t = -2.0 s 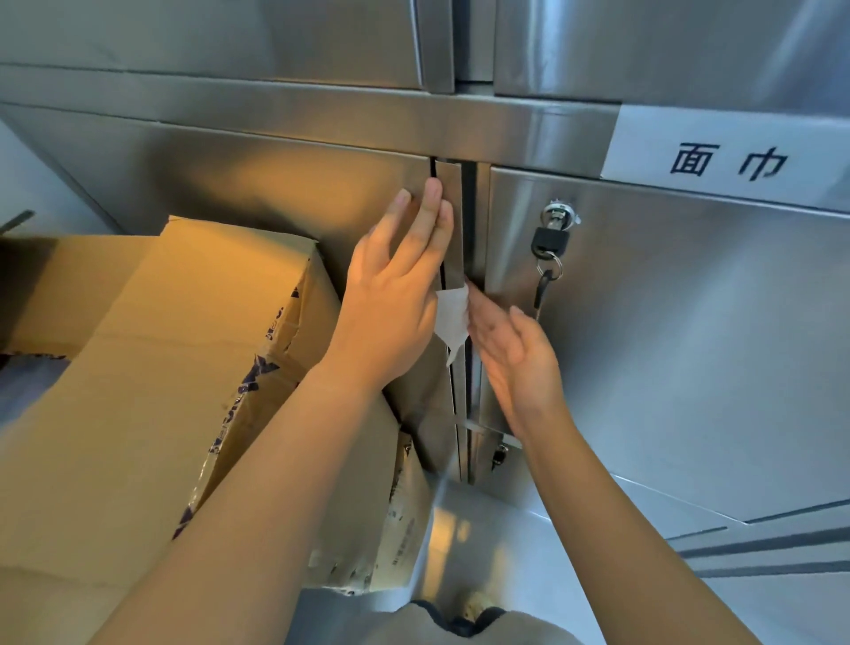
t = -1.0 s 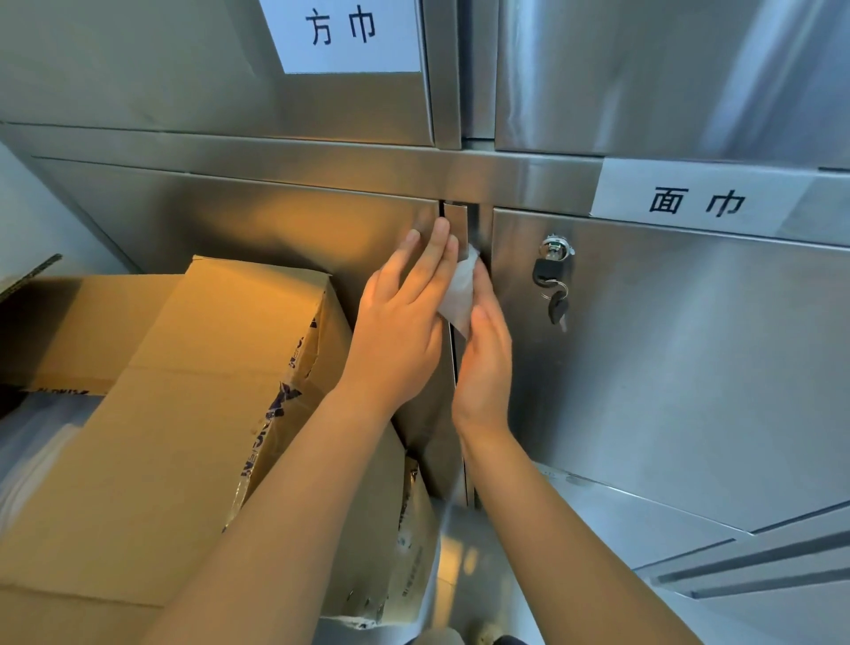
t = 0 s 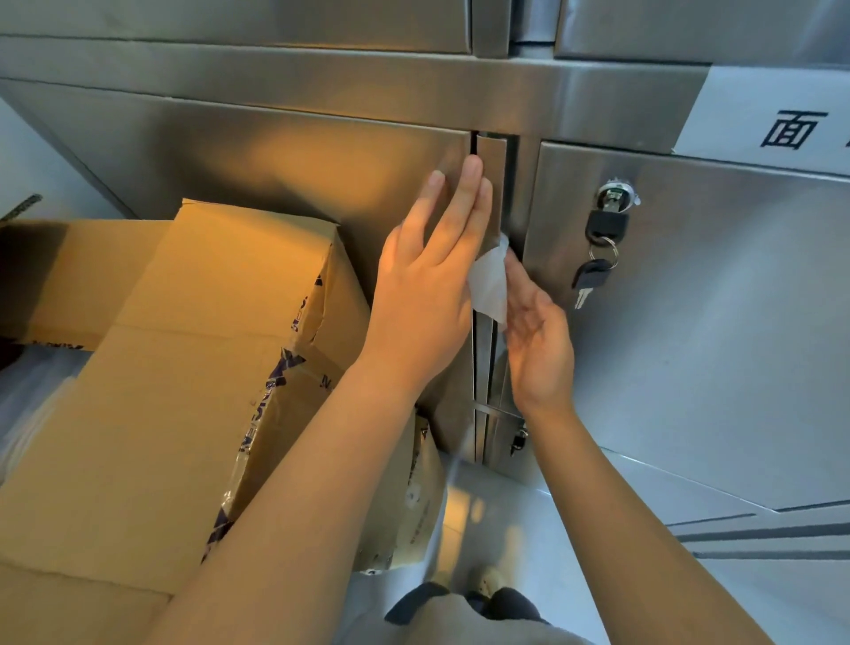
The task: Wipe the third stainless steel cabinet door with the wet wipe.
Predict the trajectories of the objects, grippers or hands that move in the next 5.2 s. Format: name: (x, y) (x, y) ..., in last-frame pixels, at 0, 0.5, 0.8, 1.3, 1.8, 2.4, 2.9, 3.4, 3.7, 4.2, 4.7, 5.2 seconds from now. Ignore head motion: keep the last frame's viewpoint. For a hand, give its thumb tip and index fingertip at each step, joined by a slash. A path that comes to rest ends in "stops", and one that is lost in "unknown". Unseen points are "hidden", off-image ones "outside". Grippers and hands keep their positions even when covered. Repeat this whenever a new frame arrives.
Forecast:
white wet wipe: (489, 282) (482, 380) (482, 401) (480, 387) (501, 220) (493, 290) (487, 336) (482, 369) (493, 374) (482, 394) (470, 431) (503, 439)
left hand: (453, 257)/(477, 180) (448, 258)/(474, 180) (443, 257)/(472, 178) (448, 259)/(477, 179) (459, 255)/(477, 183) (451, 262)/(476, 184) (465, 283)/(474, 204) (473, 422)/(471, 375) (495, 415)/(485, 380) (479, 398)/(483, 407) (475, 436)/(476, 429) (503, 450)/(502, 434)
right hand: (532, 294)/(501, 258) (496, 367)/(480, 355) (495, 394)/(477, 387) (489, 376)/(463, 373) (499, 267)/(501, 193) (500, 315)/(490, 263) (494, 364)/(478, 352) (488, 371)/(482, 353) (492, 384)/(484, 364) (520, 411)/(486, 388) (481, 457)/(476, 432) (532, 459)/(519, 438)

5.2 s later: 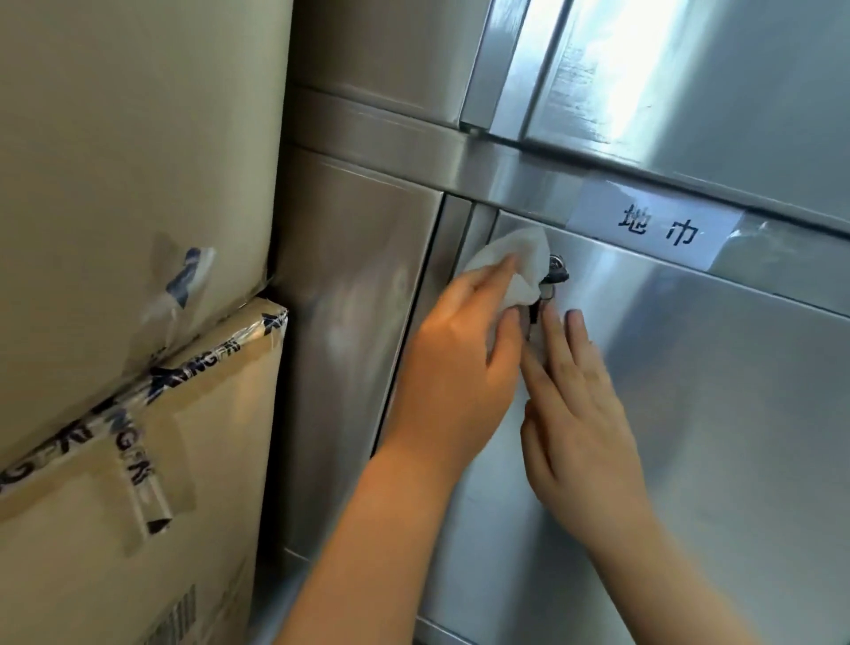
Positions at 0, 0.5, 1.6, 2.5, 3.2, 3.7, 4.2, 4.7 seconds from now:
white wet wipe: (513, 262) (503, 229) (377, 571) (498, 239) (413, 462) (375, 579) (437, 402) (500, 239)
left hand: (503, 305)/(507, 253) (518, 291)/(497, 219) (398, 615)/(365, 552) (489, 320)/(482, 236) (419, 526)/(411, 459) (391, 644)/(377, 572) (447, 464)/(432, 405) (463, 286)/(489, 230)
right hand: (543, 406)/(526, 322) (515, 408)/(519, 329) (506, 448)/(492, 417) (508, 466)/(490, 419) (515, 455)/(492, 416) (521, 457)/(491, 419) stops

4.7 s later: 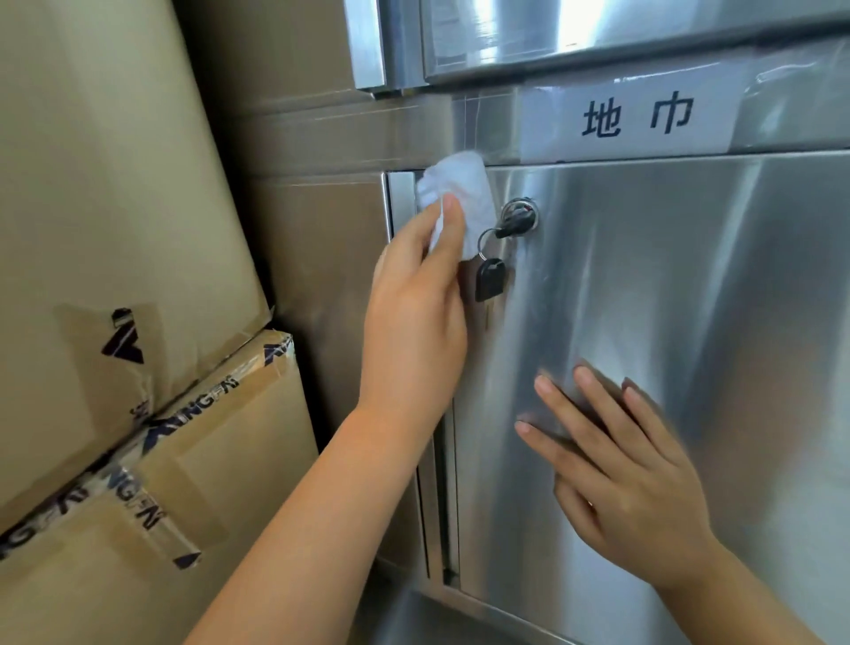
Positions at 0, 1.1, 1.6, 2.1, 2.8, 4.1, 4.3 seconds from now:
white wet wipe: (458, 201) (368, 200) (371, 210) (378, 228) (408, 446) (407, 436) (396, 343)
left hand: (433, 265)/(445, 195) (386, 280)/(395, 196) (399, 303)/(413, 233) (379, 321)/(403, 231) (391, 507)/(419, 442) (424, 494)/(413, 431) (412, 414)/(410, 345)
right hand: (566, 446)/(523, 402) (399, 243)/(422, 173) (381, 241)/(414, 181) (422, 252)/(415, 189) (467, 447)/(428, 419) (444, 444)/(432, 408) (438, 363)/(428, 310)

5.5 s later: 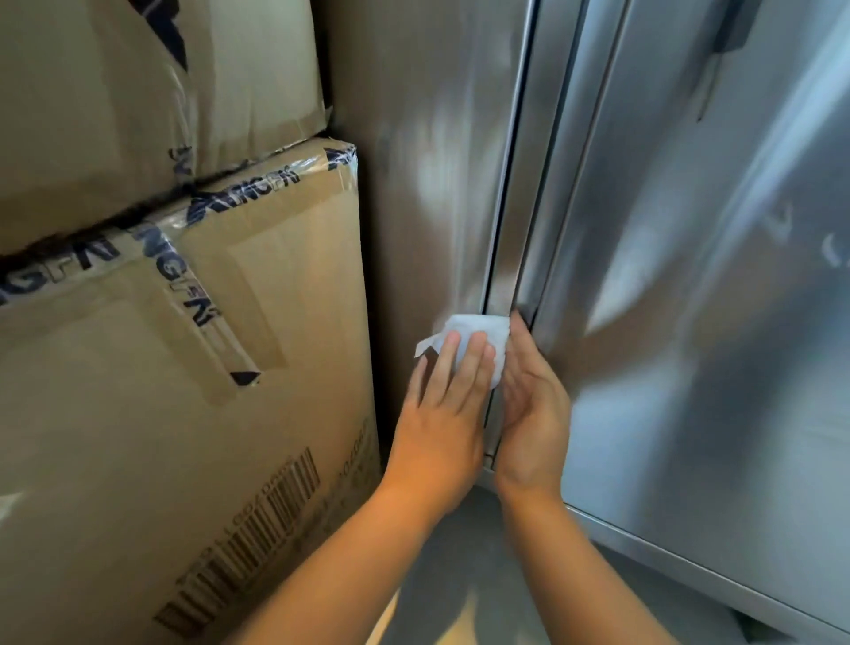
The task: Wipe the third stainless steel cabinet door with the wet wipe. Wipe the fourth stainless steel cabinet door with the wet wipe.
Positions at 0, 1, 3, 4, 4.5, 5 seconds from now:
white wet wipe: (470, 343) (454, 445) hidden hidden hidden hidden
left hand: (470, 411)/(478, 339) (447, 507)/(459, 444) unknown
right hand: (516, 367)/(507, 318) (486, 445)/(482, 424) unknown

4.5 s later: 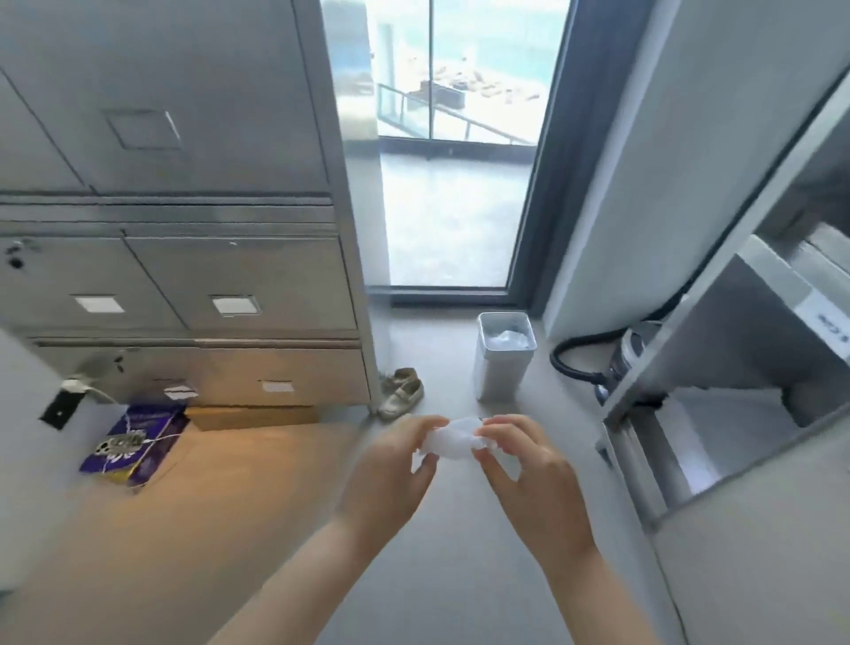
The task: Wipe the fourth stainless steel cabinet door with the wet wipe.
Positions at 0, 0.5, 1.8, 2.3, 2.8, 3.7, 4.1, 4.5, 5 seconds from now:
white wet wipe: (456, 439) (327, 312) (282, 242) (297, 245) (291, 245) (150, 241) (164, 243) (253, 243) (312, 243)
left hand: (432, 459)/(446, 427) (294, 321)/(308, 305) (253, 264)/(270, 245) (277, 259)/(283, 235) (281, 261)/(281, 229) (137, 266)/(136, 230) (152, 267)/(154, 234) (243, 264)/(241, 228) (298, 273)/(303, 236)
right hand: (476, 450)/(476, 439) (353, 307)/(342, 304) (295, 233)/(291, 235) (328, 250)/(317, 242) (299, 266)/(297, 240) (149, 267)/(151, 239) (170, 270)/(166, 243) (262, 271)/(258, 244) (318, 257)/(319, 240)

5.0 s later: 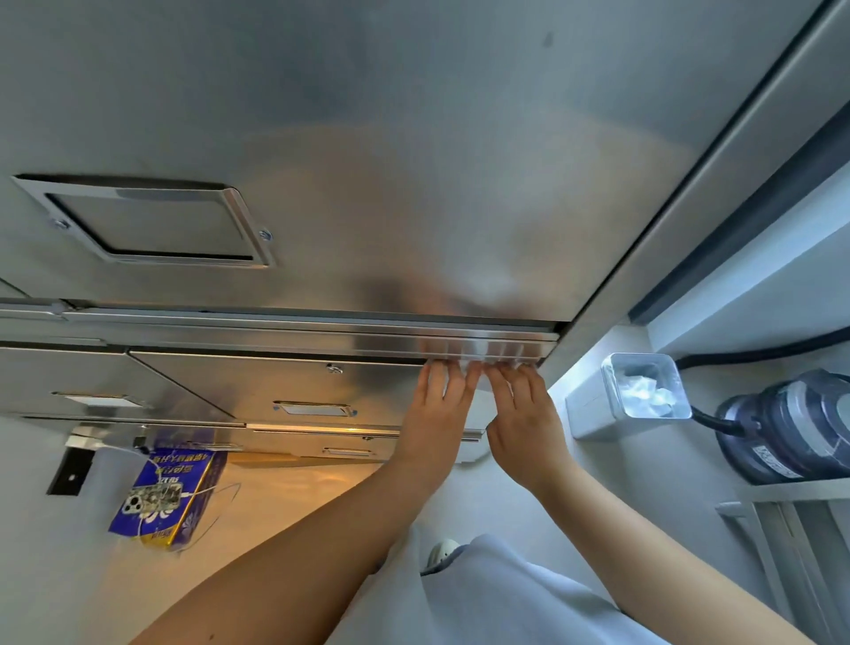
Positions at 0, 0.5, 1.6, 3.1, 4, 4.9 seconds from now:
white wet wipe: (481, 374) (418, 367) (220, 363) (301, 364) (183, 362) (191, 364)
left hand: (451, 423)/(464, 360) (382, 406)/(402, 349) (197, 393)/(199, 340) (267, 409)/(281, 348) (147, 404)/(155, 345) (140, 396)/(158, 358)
right hand: (503, 417)/(493, 367) (428, 406)/(424, 365) (247, 418)/(229, 361) (314, 395)/(306, 356) (209, 394)/(201, 356) (233, 351)/(222, 363)

